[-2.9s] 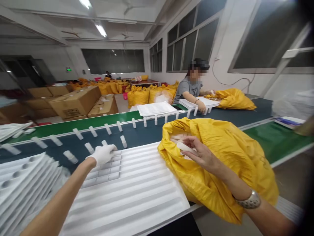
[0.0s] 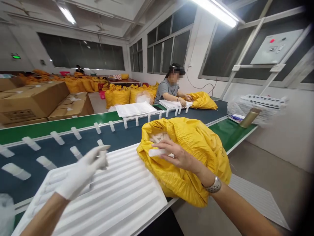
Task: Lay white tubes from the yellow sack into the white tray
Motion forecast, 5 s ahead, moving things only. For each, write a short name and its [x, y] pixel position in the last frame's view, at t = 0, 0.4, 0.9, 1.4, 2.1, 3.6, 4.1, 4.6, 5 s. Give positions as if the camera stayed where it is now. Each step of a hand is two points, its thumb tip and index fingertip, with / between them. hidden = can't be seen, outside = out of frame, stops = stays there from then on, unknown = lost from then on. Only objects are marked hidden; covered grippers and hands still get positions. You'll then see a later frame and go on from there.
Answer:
white plastic tube: [158, 152] [150, 170] [157, 180] [143, 182] [124, 192] hidden [95, 145] stops
white tube sleeve with silver rim: [103, 157] [129, 185] [137, 194] [110, 184] [113, 204] hidden [98, 151] stops
white plastic tube: hidden hidden hidden hidden hidden hidden [168, 150] [161, 147] [141, 176]
white tube sleeve with silver rim: hidden hidden hidden hidden hidden hidden hidden [124, 168] [123, 190]
left hand: [107, 154]/[108, 148] [141, 188]/[139, 190] [146, 205]/[146, 201] [88, 192]/[100, 185] [86, 218]/[98, 213] unknown
right hand: [160, 157]/[154, 148] [152, 181]/[149, 174] [156, 199]/[153, 186] [128, 205]/[130, 190] [84, 230]/[98, 204] [168, 161]/[163, 151] [164, 155]/[163, 154] [160, 155]/[160, 144] [147, 180]/[152, 166]

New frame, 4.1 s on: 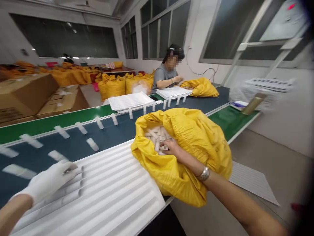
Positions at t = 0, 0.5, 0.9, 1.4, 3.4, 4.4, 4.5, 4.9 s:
white plastic tube: [164, 147] [150, 153] [116, 207] outside [31, 175] stops
white tube sleeve with silver rim: hidden [109, 178] [97, 219] outside [44, 179] stops
white plastic tube: hidden hidden hidden hidden [134, 162] [126, 205] [122, 212] [122, 212]
right hand: [161, 151]/[160, 149] [154, 157]/[152, 143] [137, 191]/[144, 172] [137, 216]/[145, 195] [150, 158]/[144, 150] [137, 192]/[142, 184] [137, 204]/[137, 189] [134, 181]/[148, 186]

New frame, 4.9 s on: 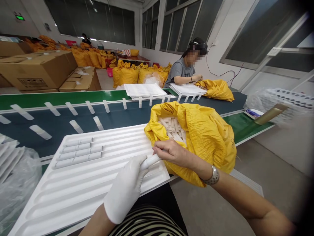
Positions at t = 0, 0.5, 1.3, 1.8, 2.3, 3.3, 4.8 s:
white plastic tube: [154, 159] [149, 162] [125, 107] [116, 110] [108, 114] stops
white tube sleeve with silver rim: [144, 165] [143, 168] [129, 115] [120, 118] [110, 121] stops
white plastic tube: hidden hidden hidden hidden [175, 119] [143, 145] [150, 168]
white tube sleeve with silver rim: hidden hidden hidden hidden [85, 143] [126, 153] [131, 177]
left hand: [145, 168]/[148, 160] [144, 169]/[146, 163] [126, 115]/[123, 117] unknown
right hand: [153, 150]/[162, 157] [144, 153]/[153, 160] [178, 132]/[177, 133] [169, 138]/[167, 137] [173, 125]/[171, 114] [144, 150]/[142, 143] [150, 186]/[146, 171]

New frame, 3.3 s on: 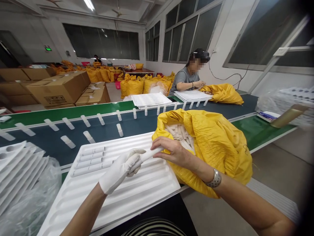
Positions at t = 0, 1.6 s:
white plastic tube: [152, 153] [160, 175]
white tube sleeve with silver rim: [136, 161] [143, 185]
left hand: [142, 152]/[147, 154] [148, 181]/[139, 192]
right hand: [153, 158]/[151, 151] [161, 194]/[156, 179]

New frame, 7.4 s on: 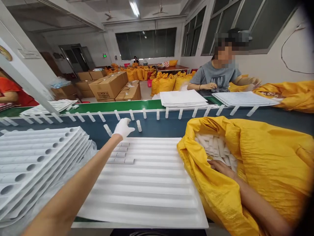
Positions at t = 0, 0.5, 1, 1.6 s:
white plastic tube: hidden [217, 163] [214, 180] [195, 195]
white tube sleeve with silver rim: [129, 161] [140, 165] [157, 170] [169, 182]
right hand: [213, 173]/[207, 169] [215, 164]/[212, 162] [216, 191]/[204, 172] [183, 207]/[181, 186]

